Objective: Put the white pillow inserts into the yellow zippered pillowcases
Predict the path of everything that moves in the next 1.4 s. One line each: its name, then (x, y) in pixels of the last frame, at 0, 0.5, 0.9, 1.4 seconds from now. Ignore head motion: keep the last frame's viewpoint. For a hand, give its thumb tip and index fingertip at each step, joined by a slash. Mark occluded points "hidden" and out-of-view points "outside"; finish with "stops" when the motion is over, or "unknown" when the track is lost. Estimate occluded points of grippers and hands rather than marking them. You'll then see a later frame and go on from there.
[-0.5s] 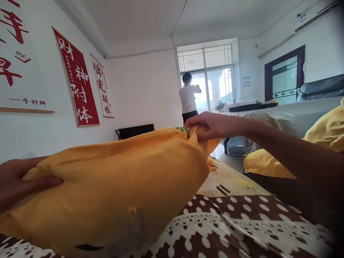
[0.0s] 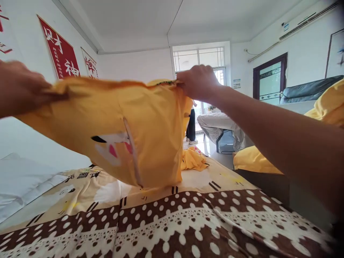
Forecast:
pillow in yellow zippered pillowcase: (121, 131) (132, 144) (128, 146) (128, 148)
right hand: (182, 85)/(183, 89) (169, 106)/(165, 101) (171, 100)/(169, 101) (170, 107)/(174, 107)

